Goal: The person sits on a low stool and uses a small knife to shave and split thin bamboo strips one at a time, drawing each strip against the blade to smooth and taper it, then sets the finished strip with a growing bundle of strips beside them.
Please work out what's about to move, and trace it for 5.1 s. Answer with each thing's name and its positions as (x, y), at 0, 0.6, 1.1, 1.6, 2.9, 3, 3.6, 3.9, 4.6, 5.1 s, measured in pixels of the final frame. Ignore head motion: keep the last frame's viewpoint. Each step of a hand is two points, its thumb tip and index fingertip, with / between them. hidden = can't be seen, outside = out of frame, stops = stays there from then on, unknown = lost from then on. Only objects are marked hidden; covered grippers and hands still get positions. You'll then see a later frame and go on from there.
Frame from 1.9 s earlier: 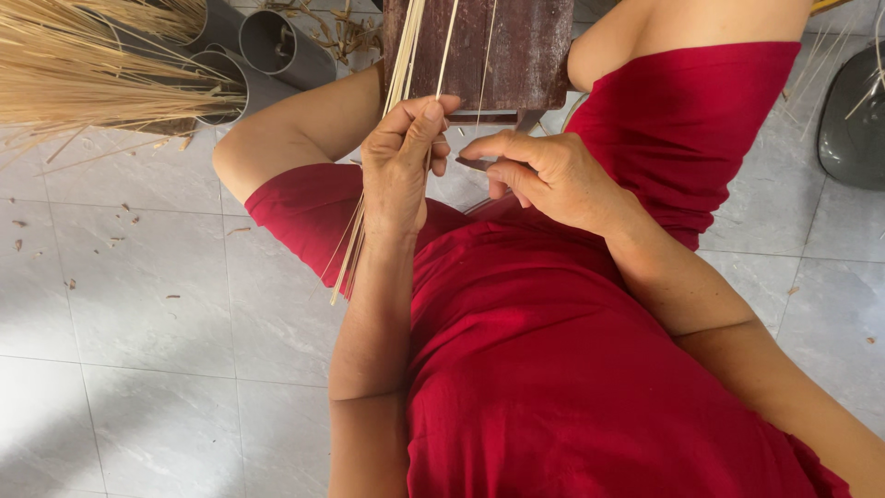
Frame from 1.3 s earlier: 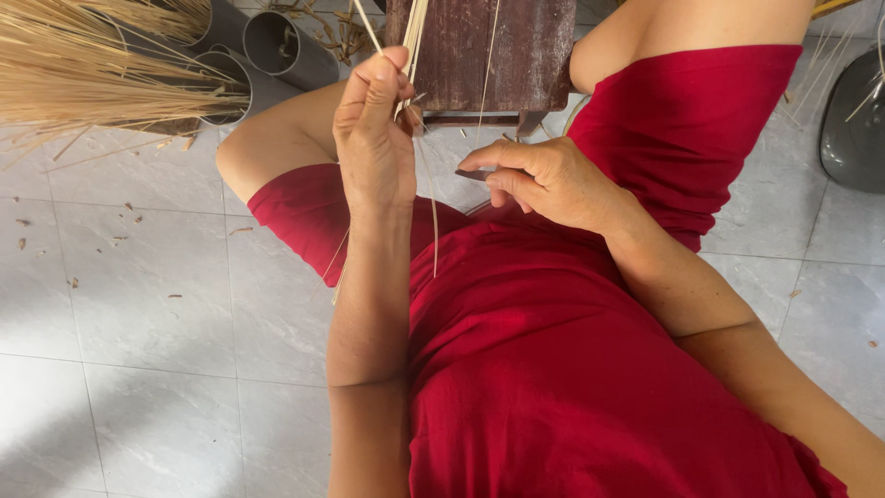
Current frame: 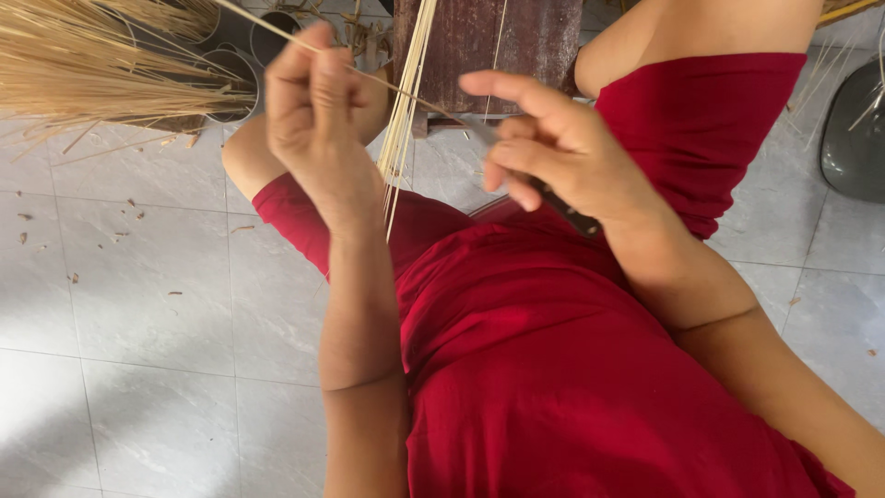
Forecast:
small black-handled knife: (532, 180) (518, 144) (597, 129) (553, 120) (718, 74) (721, 80) (626, 128) (557, 139) (538, 164) (554, 156)
thin bamboo strip: (339, 62) (299, 77) (320, 71) (424, 100) (484, 123) (477, 129) (444, 133) (459, 141) (486, 137) (496, 132)
left hand: (323, 59)/(316, 34) (365, 84)/(365, 70) (270, 97)/(272, 82) (425, 119)/(438, 110) (422, 167)/(418, 160) (423, 170)/(421, 166) (407, 172)/(410, 171) (449, 163)/(441, 144) (455, 174)/(464, 166) (449, 185)/(457, 178)
right hand: (507, 141)/(480, 80) (499, 106)/(478, 66) (592, 78)/(578, 27) (534, 74)/(512, 39) outside/(747, 7) outside/(775, 9) (621, 84)/(602, 46) (531, 99)/(506, 79) (513, 133)/(492, 122) (533, 119)/(513, 111)

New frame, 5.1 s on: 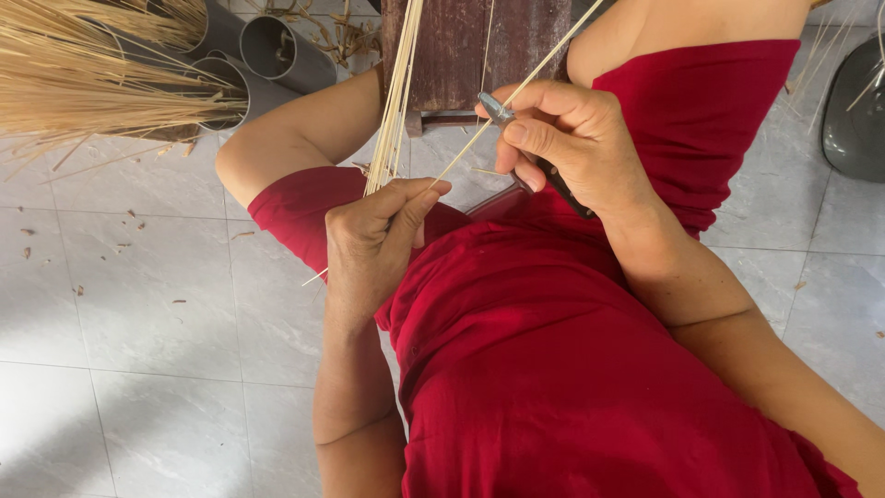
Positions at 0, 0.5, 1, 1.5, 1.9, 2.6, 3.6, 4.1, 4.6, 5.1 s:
small black-handled knife: (536, 156) (568, 133) (591, 119) (600, 116) (615, 103) (518, 170) (614, 107) (519, 161) (679, 92) (575, 135)
thin bamboo strip: (477, 136) (475, 139) (463, 143) (457, 157) (440, 171) (474, 135) (463, 133) (467, 141) (472, 143) (459, 151)
left hand: (433, 190)/(441, 183) (420, 199)/(426, 190) (401, 211)/(405, 195) (412, 195)/(417, 186) (402, 206)/(407, 194) (438, 182)/(444, 170) (426, 178)/(429, 169) (437, 184)/(443, 175) (420, 195)/(428, 191) (427, 186)/(435, 173)
right hand: (514, 121)/(494, 113) (543, 92)/(521, 81) (571, 70)/(548, 58) (581, 63)/(559, 56) (611, 44)/(590, 36) (496, 154)/(472, 121) (603, 62)/(595, 38) (502, 141)/(481, 110) outside/(675, 12) (544, 93)/(524, 76)

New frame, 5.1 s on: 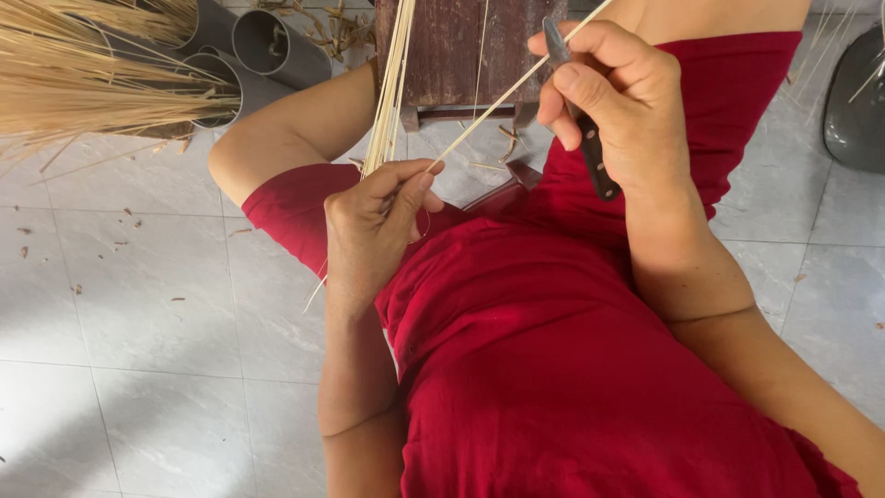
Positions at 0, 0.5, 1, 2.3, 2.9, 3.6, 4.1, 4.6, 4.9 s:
small black-handled knife: (581, 118) (607, 101) (495, 163) (524, 143) (554, 129) (615, 91) (613, 93) (581, 104) (650, 89)
thin bamboo strip: (463, 136) (459, 147) (440, 144) (455, 143) (448, 151) (440, 151) (439, 151) (429, 156) (423, 153)
left hand: (431, 171)/(439, 158) (430, 175)/(438, 168) (423, 162)/(427, 149) (440, 166)/(453, 152) (420, 185)/(430, 174) (397, 193)/(409, 185) (392, 196)/(403, 188) (387, 196)/(399, 189) (396, 187)/(407, 180)
right hand: (549, 74)/(529, 58) (602, 36)/(586, 41) (494, 158)/(475, 83) (512, 133)/(505, 77) (540, 82)/(527, 74) (613, 15)/(597, 24) (618, 13)/(602, 19) (576, 46)/(560, 50) outside/(644, 30)

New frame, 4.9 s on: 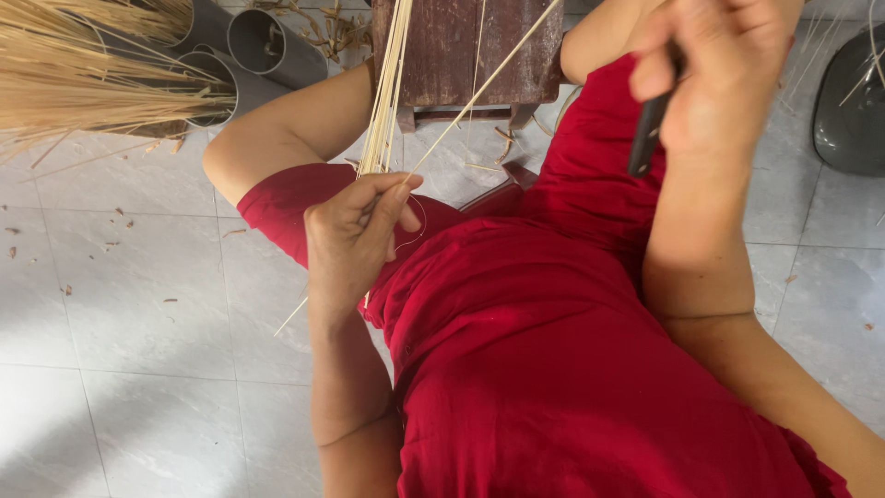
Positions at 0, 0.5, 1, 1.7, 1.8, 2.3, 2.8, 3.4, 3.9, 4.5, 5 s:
small black-handled knife: (661, 86) (536, 155) (524, 153) (527, 145) (546, 130) (507, 151) (514, 141) (642, 98) (569, 117) (542, 130) (575, 103)
thin bamboo strip: (431, 149) (428, 153) (435, 166) (429, 166) (424, 169) (451, 145) (445, 144) (390, 138) (444, 149) (443, 149) (418, 58)
left hand: (403, 184)/(414, 177) (419, 170)/(430, 160) (423, 185)/(432, 173) (415, 184)/(425, 176) (408, 190)/(416, 181) (445, 160)/(453, 143) (433, 164)/(438, 146) (378, 171)/(384, 156) (420, 180)/(428, 161) (421, 176)/(430, 161) (410, 71)/(422, 58)
right hand: outside/(656, 27) (516, 113)/(501, 90) (510, 108)/(493, 92) (506, 107)/(486, 89) (527, 83)/(509, 67) (496, 135)/(486, 101) (496, 125)/(501, 92) (643, 22)/(644, 11) (546, 64)/(529, 48) (511, 88)/(492, 73) (561, 45)/(544, 23)

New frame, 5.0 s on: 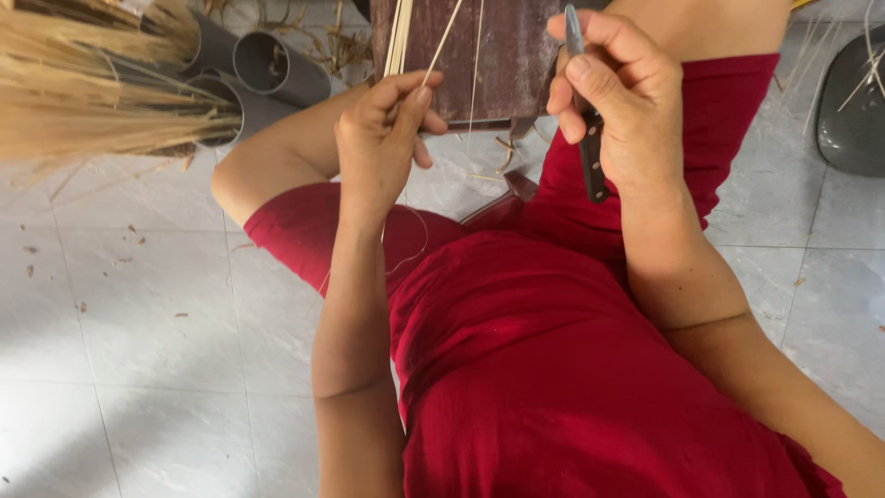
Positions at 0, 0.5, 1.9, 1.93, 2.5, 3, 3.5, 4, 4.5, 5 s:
small black-handled knife: (588, 113) (586, 101) (587, 87) (587, 88) (586, 98) (591, 113) (588, 120) (583, 116) (562, 145) (543, 160)
thin bamboo strip: (429, 72) outside outside outside (467, 23) stops
thin bamboo strip: hidden hidden hidden hidden (402, 40) (385, 43) (367, 41) (347, 42) (498, 118) (504, 109)
left hand: (424, 86)/(435, 73) outside outside outside (396, 58)/(395, 60) (380, 59)/(378, 55) (360, 56)/(357, 59) (345, 56)/(350, 50) (444, 165)/(445, 156) (455, 161)/(457, 153)
right hand: (573, 59)/(556, 37) (575, 49)/(555, 32) (578, 41)/(555, 33) (579, 41)/(555, 33) (575, 54)/(553, 44) (577, 67)/(556, 52) (573, 70)/(553, 54) (568, 65)/(548, 47) (546, 102)/(523, 65) (523, 118)/(500, 96)

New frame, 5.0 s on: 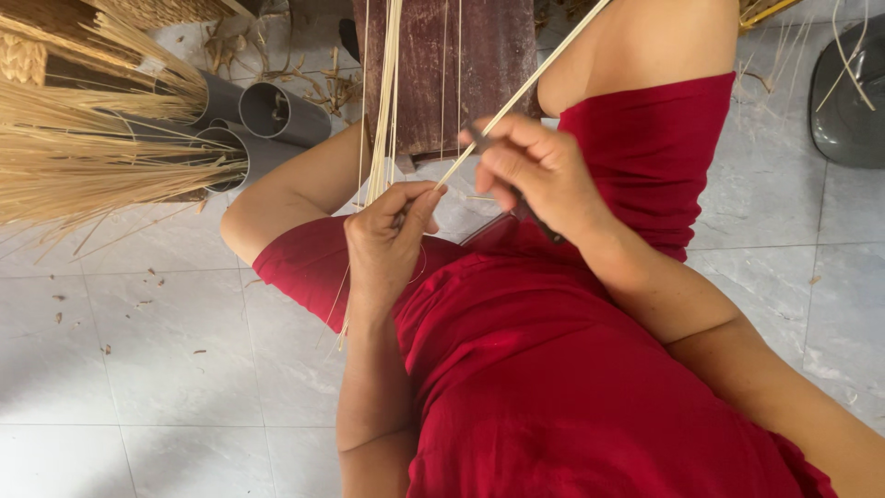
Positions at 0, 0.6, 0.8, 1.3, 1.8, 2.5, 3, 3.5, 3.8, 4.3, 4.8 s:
small black-handled knife: (512, 187) (631, 110) (660, 104) (588, 149) (537, 176) (547, 161) (498, 201) (522, 266) (518, 223) (533, 180) (625, 125)
thin bamboo strip: (473, 147) (485, 150) (490, 151) (459, 145) (462, 166) (448, 172) (429, 165) (349, 128) (358, 127) (463, 170) (444, 179)
left hand: (434, 194)/(436, 186) (377, 238)/(379, 231) (371, 244)/(373, 237) (357, 247)/(360, 241) (427, 212)/(433, 203) (425, 210)/(434, 203) (417, 194)/(428, 191) (346, 147)/(361, 141) (354, 147)/(365, 135) (447, 194)/(455, 186) (421, 207)/(428, 201)
right hand: (490, 153)/(469, 136) (637, 53)/(621, 43) (677, 35)/(664, 31) (584, 102)/(568, 71) (519, 145)/(498, 107) (535, 122)/(524, 74) (481, 194)/(454, 173) (506, 288)/(466, 304) (515, 239)/(471, 228) (508, 152)/(486, 127) (613, 71)/(600, 45)

